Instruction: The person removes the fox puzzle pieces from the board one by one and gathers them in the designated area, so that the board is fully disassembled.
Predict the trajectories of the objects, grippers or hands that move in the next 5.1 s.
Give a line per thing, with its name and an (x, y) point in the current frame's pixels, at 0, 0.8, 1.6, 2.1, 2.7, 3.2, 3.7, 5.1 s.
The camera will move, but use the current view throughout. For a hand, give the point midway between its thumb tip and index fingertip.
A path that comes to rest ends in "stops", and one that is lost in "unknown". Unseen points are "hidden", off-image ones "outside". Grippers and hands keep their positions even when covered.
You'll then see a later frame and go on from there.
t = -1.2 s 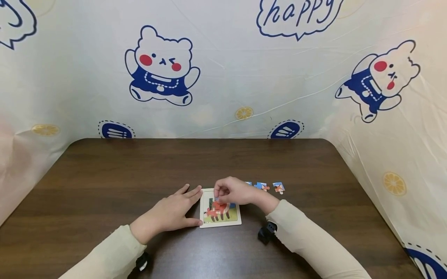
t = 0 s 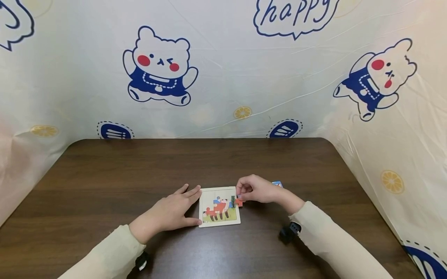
green and orange puzzle piece: (236, 202) (248, 203) stops
right hand: (232, 198) (243, 199) (246, 197) (234, 195) (214, 200) (212, 203) (212, 202) (217, 197)

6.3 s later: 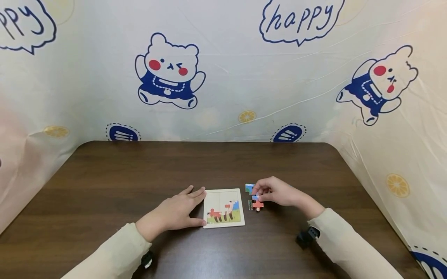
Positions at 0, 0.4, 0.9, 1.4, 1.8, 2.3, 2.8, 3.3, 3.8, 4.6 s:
orange and blue fox body puzzle piece: (258, 204) (267, 205) stops
right hand: (249, 198) (258, 199) (260, 199) (262, 198) (262, 195) (250, 194) (230, 199) (224, 205) stops

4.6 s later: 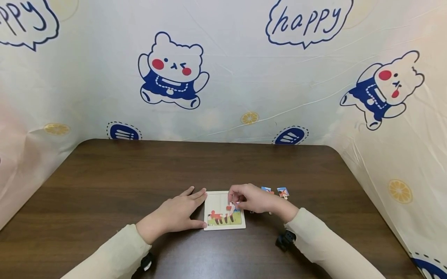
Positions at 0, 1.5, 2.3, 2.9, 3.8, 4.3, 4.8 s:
white and blue fox chest puzzle piece: (234, 207) (241, 205) (263, 206) (278, 206) (291, 207) stops
right hand: (226, 205) (233, 202) (254, 203) (270, 203) (283, 204) (283, 203) (281, 200)

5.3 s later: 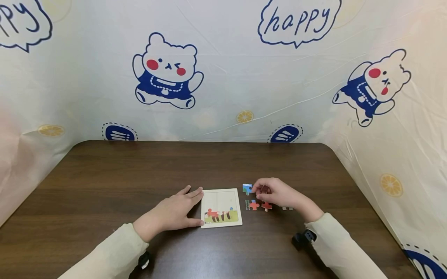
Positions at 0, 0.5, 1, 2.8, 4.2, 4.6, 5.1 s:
grass and orange fox tail puzzle piece: (210, 217) (210, 217) (210, 217) (211, 216) (227, 218) (233, 218) (241, 219)
right hand: (249, 196) (225, 201) (208, 208) (204, 211) (220, 212) (226, 213) (235, 213)

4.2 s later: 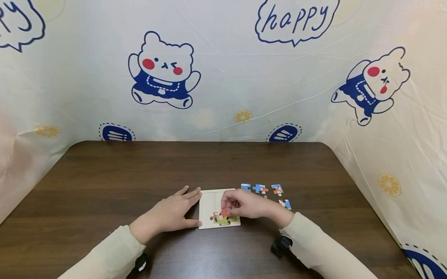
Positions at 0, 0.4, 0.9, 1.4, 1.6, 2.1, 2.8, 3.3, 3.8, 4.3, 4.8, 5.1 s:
grass and orange fox tail puzzle piece: (225, 219) (230, 219) (239, 220) (252, 220) (254, 221) stops
right hand: (218, 213) (224, 213) (233, 214) (245, 214) (248, 215) (249, 216) (242, 210) (223, 210) (215, 214) stops

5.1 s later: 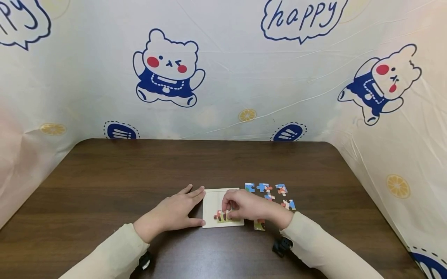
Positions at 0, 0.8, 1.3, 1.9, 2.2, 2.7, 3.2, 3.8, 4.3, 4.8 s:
grass and fox legs puzzle piece: (223, 216) (224, 218) (233, 217) (250, 215) (261, 215) (275, 219) (277, 221) stops
right hand: (220, 214) (219, 215) (227, 214) (246, 213) (257, 212) (271, 216) (273, 219) (275, 214) (253, 210) (234, 210)

